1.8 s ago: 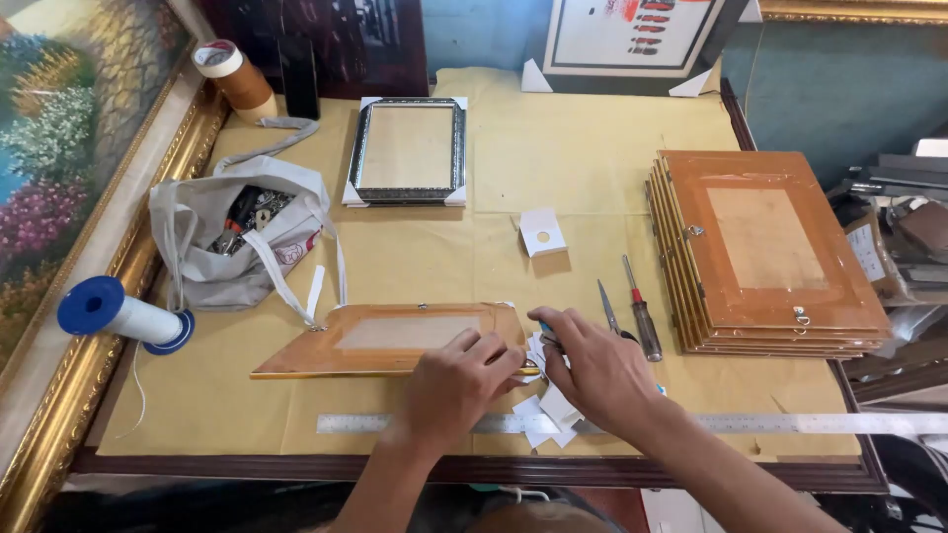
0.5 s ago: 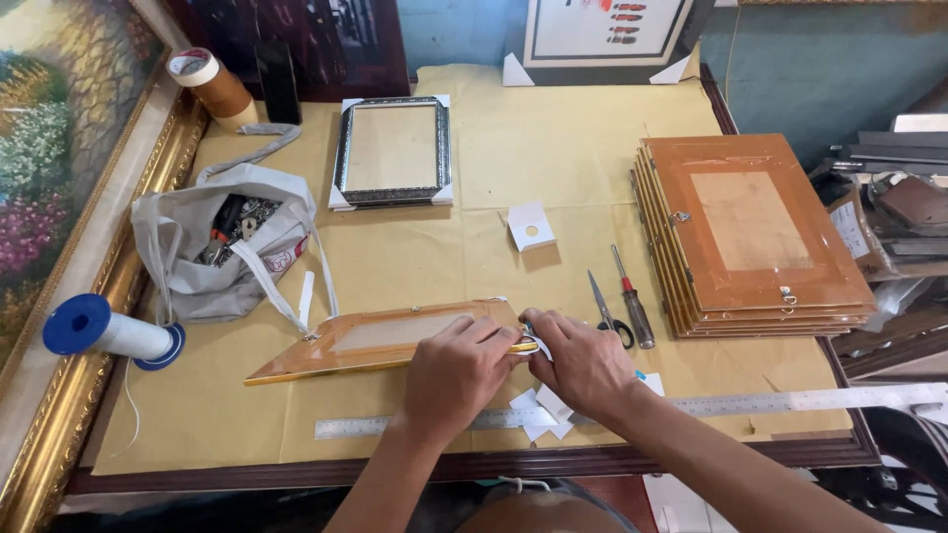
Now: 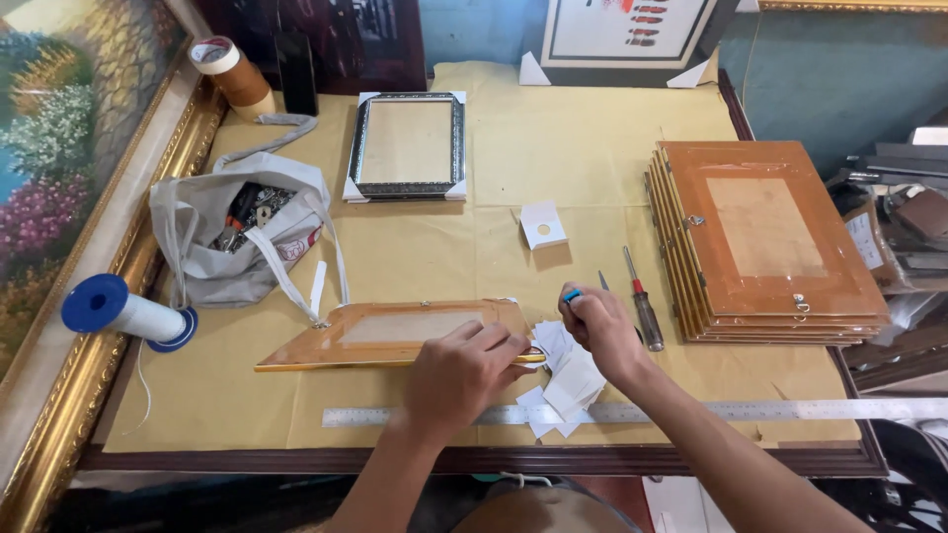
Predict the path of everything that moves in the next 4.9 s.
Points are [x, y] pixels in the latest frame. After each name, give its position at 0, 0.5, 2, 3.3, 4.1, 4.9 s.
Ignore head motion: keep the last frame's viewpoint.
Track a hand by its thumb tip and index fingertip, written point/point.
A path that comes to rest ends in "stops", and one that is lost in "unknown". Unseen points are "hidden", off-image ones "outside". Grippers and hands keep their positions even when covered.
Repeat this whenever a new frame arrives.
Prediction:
gold picture frame: [394, 333] [389, 340] [402, 277] [394, 276] [374, 288] [365, 339]
metal stapler with blue tips: [572, 299] [530, 338] [562, 273] [537, 289] [556, 283] [514, 339]
white paper corner protector: [535, 357] [536, 363] [523, 260] [515, 260] [515, 292] [503, 361]
left hand: [524, 367]/[524, 348] [519, 371]/[519, 355] [528, 256]/[518, 252] [515, 279]/[491, 244] [511, 291]/[506, 281] [500, 367]/[496, 352]
right hand: [569, 303]/[573, 329] [535, 372]/[511, 320] [537, 272]/[549, 237] [527, 282]/[515, 257] [519, 306]/[527, 291] [511, 373]/[501, 326]

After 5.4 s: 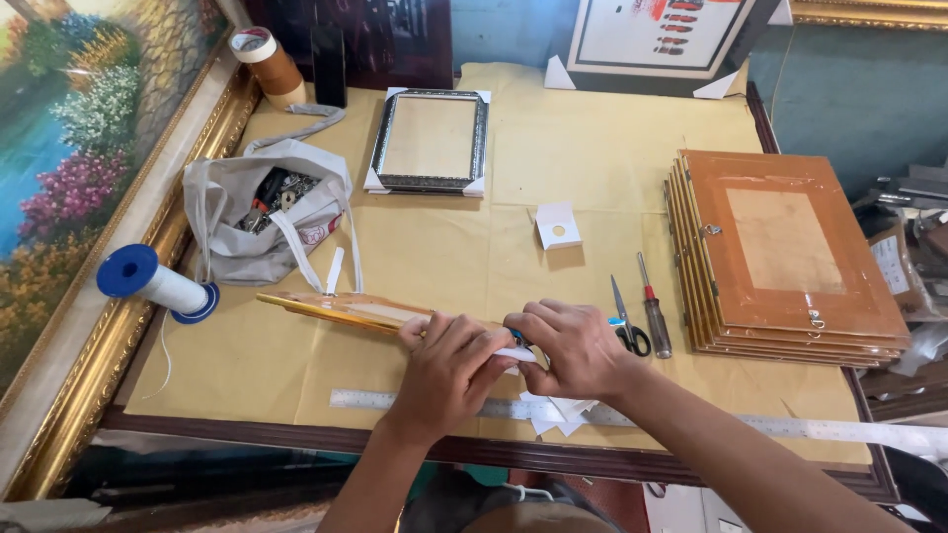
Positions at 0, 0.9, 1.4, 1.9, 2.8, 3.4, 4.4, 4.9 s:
gold picture frame: [388, 318] [390, 298] [393, 292] [397, 283] [448, 253] [440, 233] [464, 238] [471, 240]
metal stapler with blue tips: [521, 338] [544, 301] [519, 303] [519, 298] [591, 285] [605, 317] [607, 330] [660, 301]
white paper corner protector: [515, 354] [521, 330] [523, 324] [523, 311] [575, 251] [585, 263] [560, 287] [544, 303]
white paper corner protector: hidden hidden hidden hidden hidden hidden [588, 342] [611, 271]
left hand: [512, 361]/[508, 347] [515, 330]/[514, 321] [514, 327]/[509, 317] [520, 314]/[521, 273] [376, 216]/[327, 177] [405, 178]/[383, 172] [528, 220]/[519, 185] [535, 219]/[527, 191]
right hand: [515, 355]/[512, 327] [540, 310]/[533, 316] [517, 331]/[501, 292] [521, 317]/[504, 293] [602, 237]/[585, 248] [592, 259]/[607, 257] [577, 343]/[608, 321] [626, 272]/[632, 272]

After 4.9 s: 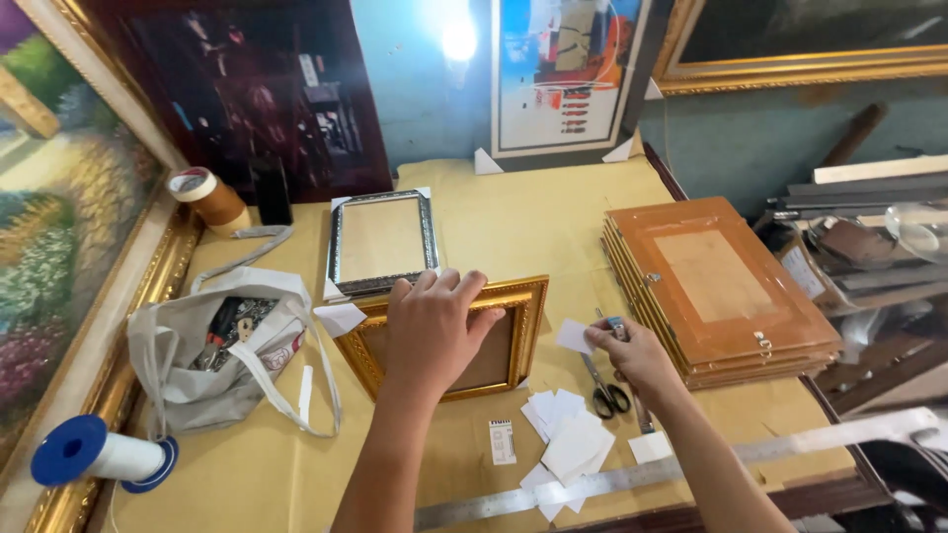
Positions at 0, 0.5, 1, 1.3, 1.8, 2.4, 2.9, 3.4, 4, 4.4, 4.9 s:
gold picture frame: [441, 341] [453, 349] [458, 343] [455, 341] [449, 343] [452, 356] [457, 384] [466, 422] [469, 427] [475, 427] [470, 420]
metal stapler with blue tips: [625, 355] [599, 323] [594, 320] [599, 316] [578, 330] [594, 347] [617, 382] [599, 394] [598, 411] [597, 413] [588, 405]
white paper corner protector: [523, 386] [544, 383] [554, 377] [549, 377] [542, 380] hidden hidden hidden hidden hidden hidden
white paper corner protector: [575, 336] [545, 294] [540, 296] [542, 288] [542, 285] [547, 306] [568, 363] [591, 432] [594, 438] [596, 439] [590, 428]
left hand: [496, 309]/[484, 285] [545, 326]/[528, 282] [560, 307]/[535, 293] [558, 300]/[530, 288] [558, 293]/[529, 283] [559, 317]/[558, 300] [575, 365]/[560, 349] [593, 424]/[574, 415] [599, 438]/[580, 419] [600, 434]/[587, 419] [586, 422]/[582, 410]
right hand: [588, 335]/[593, 332] [567, 297]/[574, 296] [562, 299]/[564, 299] [563, 290]/[577, 296] [558, 313]/[562, 285] [553, 321]/[549, 313] [585, 329]/[589, 357] [604, 424]/[579, 370] [605, 443]/[577, 376] [607, 438]/[580, 384] [604, 422]/[571, 388]

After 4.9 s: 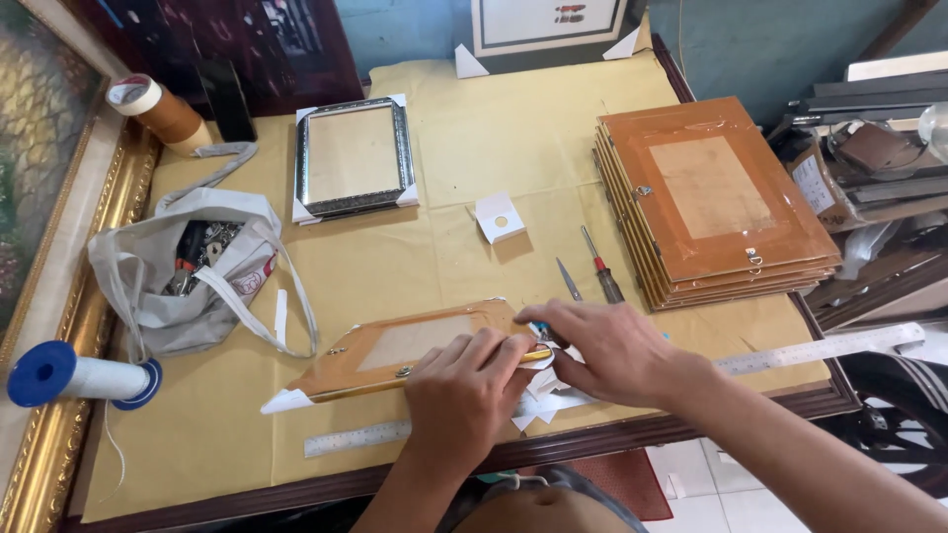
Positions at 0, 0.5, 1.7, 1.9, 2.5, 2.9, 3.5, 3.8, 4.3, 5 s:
gold picture frame: [407, 352] [390, 349] [378, 350] [373, 335] [389, 285] [396, 278] [377, 294] [365, 310] [363, 341] [364, 353]
metal stapler with blue tips: [542, 333] [528, 335] [509, 342] [534, 303] [533, 268] [522, 253] [528, 270] [532, 292] [558, 331] [502, 335]
white paper corner protector: [539, 358] [520, 379] [510, 369] [496, 335] [496, 251] [488, 241] [491, 270] [486, 304] [486, 344] [497, 363]
left hand: [532, 353]/[528, 341] [518, 371]/[504, 357] [501, 375]/[495, 352] [497, 341]/[485, 320] [492, 248]/[483, 246] [493, 233]/[484, 218] [488, 280]/[492, 258] [476, 311]/[478, 289] [476, 355]/[482, 337] [475, 380]/[485, 356]
right hand: [558, 350]/[525, 316] [542, 371]/[523, 334] [514, 361]/[499, 340] [510, 341]/[501, 297] [508, 267]/[515, 233] [502, 249]/[496, 220] [501, 285]/[501, 256] [501, 322]/[500, 289] [532, 276]/[528, 319] [499, 371]/[476, 312]

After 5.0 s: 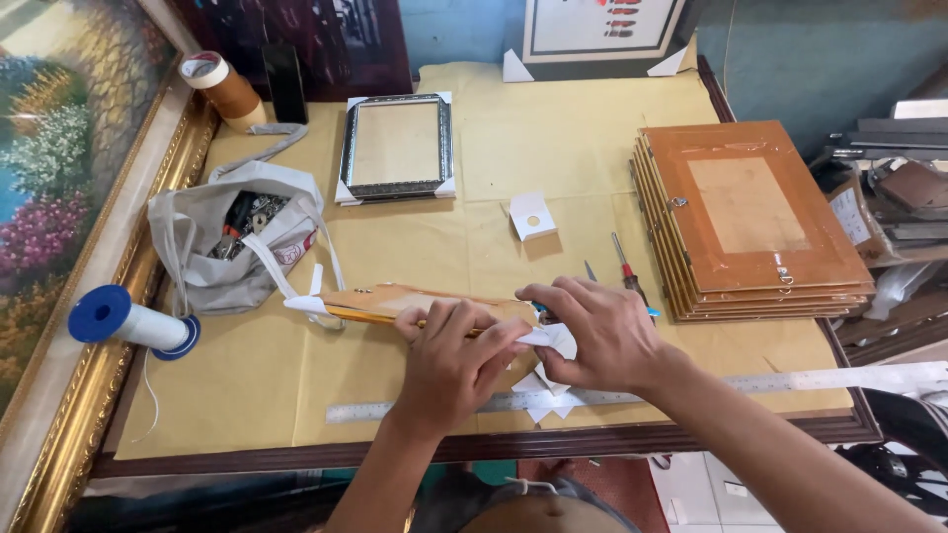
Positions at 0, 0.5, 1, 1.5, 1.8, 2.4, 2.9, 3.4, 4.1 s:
gold picture frame: [419, 311] [418, 312] [418, 313] [416, 313] [415, 314] [418, 311] [429, 284] [448, 253] [445, 245]
metal stapler with blue tips: [545, 312] [532, 323] [540, 314] [533, 311] [529, 319] [527, 321] [587, 251] [594, 303] [606, 309]
white paper corner protector: [539, 336] [542, 342] [535, 338] [538, 338] [540, 337] [534, 332] [547, 276] [550, 213] [538, 156]
left hand: [519, 348]/[530, 327] [518, 347]/[523, 335] [521, 346]/[520, 336] [520, 346]/[518, 336] [519, 344]/[515, 342] [528, 340]/[524, 292] [540, 286]/[539, 261] [540, 215]/[538, 199] [356, 277]/[306, 270]
right hand: [539, 346]/[523, 289] [528, 347]/[512, 312] [536, 352]/[517, 311] [526, 354]/[511, 302] [531, 348]/[508, 307] [533, 344]/[513, 313] [579, 269]/[583, 229] [579, 313]/[578, 288] [510, 287]/[511, 282]

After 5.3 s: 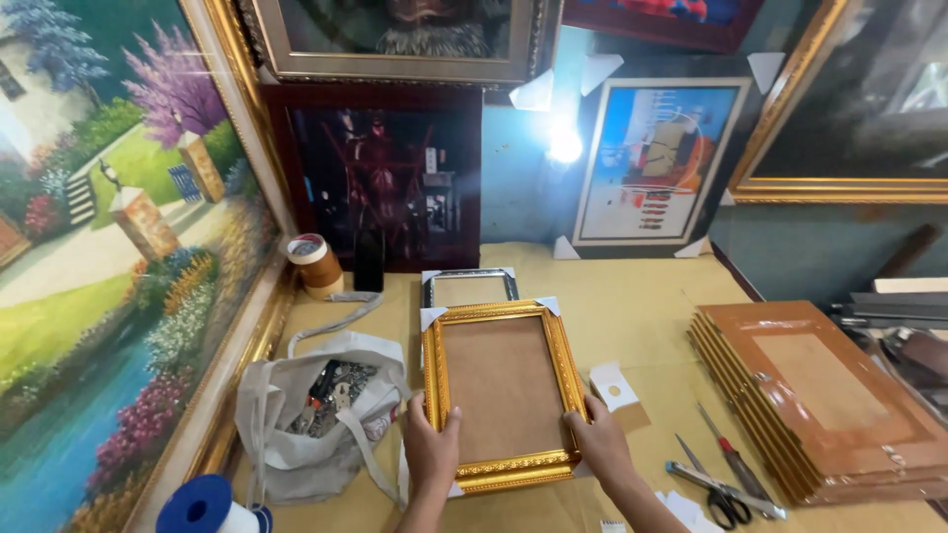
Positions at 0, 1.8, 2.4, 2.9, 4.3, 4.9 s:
gold picture frame: [502, 392] [470, 312] stops
white paper corner protector: [582, 468] [528, 353] stops
white paper corner protector: [550, 305] [512, 265] stops
left hand: [454, 409]/[427, 395] [389, 530]/[389, 518] outside outside outside outside
right hand: [573, 416]/[565, 405] [714, 522]/[716, 489] outside/[731, 520] outside/[743, 532] outside outside

